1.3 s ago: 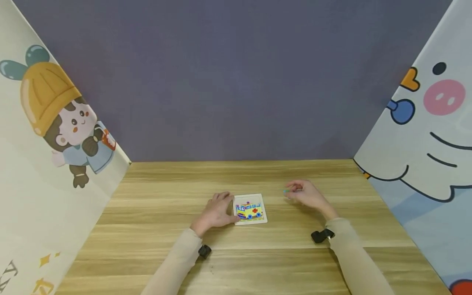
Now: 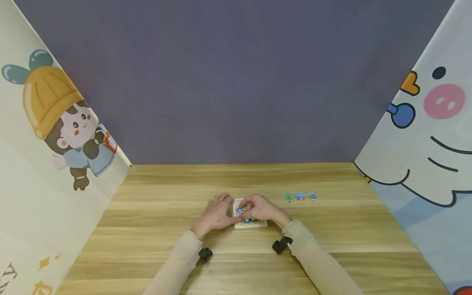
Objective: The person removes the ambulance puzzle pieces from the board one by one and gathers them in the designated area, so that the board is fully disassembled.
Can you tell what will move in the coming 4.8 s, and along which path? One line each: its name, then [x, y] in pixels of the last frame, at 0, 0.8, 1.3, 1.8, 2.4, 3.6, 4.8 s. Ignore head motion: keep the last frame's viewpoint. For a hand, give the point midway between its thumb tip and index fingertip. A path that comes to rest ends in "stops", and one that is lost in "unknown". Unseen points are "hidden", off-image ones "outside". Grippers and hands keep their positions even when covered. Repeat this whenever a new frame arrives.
puzzle piece with blue ambulance windshield: [240, 211] [241, 211] [241, 210] [240, 211] [241, 210] [258, 207] [279, 205]
right hand: [240, 215] [239, 215] [239, 215] [239, 215] [240, 213] [257, 209] [281, 207]

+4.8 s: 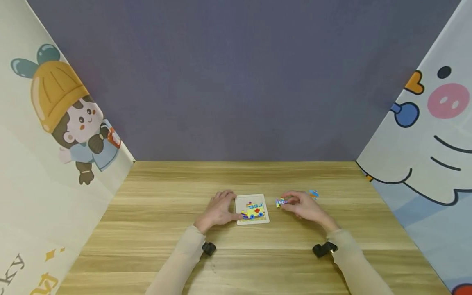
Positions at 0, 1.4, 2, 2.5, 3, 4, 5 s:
puzzle piece with blue ambulance windshield: [281, 202] [292, 205] stops
right hand: [283, 204] [298, 208] [298, 208] [296, 206] [281, 206] [248, 210] [248, 212]

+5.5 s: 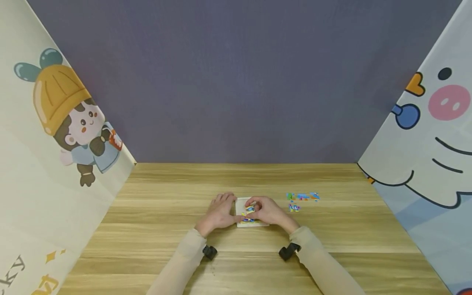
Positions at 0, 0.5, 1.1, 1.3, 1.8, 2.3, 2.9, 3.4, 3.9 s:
yellow puzzle piece with red siren: [250, 210] [249, 210] [249, 211] [249, 210] [249, 211] [249, 210] [256, 207] [263, 205] [274, 205]
right hand: [247, 214] [248, 214] [249, 213] [250, 214] [251, 214] [251, 214] [257, 210] [266, 209] [276, 208]

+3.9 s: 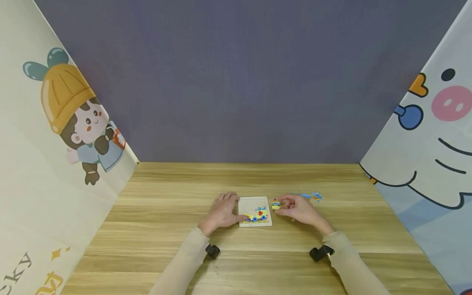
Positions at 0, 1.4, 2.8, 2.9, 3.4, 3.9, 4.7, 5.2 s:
yellow puzzle piece with red siren: [277, 205] [307, 206] [308, 206] [308, 206] hidden hidden hidden [309, 207]
right hand: [279, 208] [310, 208] [311, 210] [311, 209] [301, 207] [289, 208] [272, 208] [266, 211]

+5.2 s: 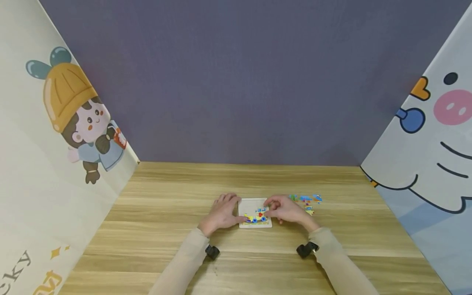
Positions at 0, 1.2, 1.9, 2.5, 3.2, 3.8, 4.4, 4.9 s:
yellow puzzle piece with red cross: [262, 211] [262, 212] [262, 211] [262, 211] [263, 210] [273, 208] [287, 208] [297, 207]
right hand: [266, 213] [265, 214] [266, 214] [266, 212] [267, 208] [276, 205] [290, 204] [302, 204]

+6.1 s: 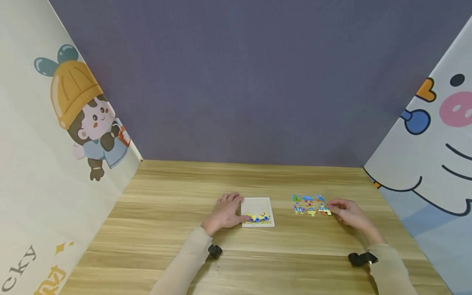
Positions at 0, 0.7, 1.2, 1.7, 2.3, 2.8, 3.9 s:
right hand: [331, 208] [331, 211] [331, 210] [321, 206] [293, 207] [264, 215] [249, 221]

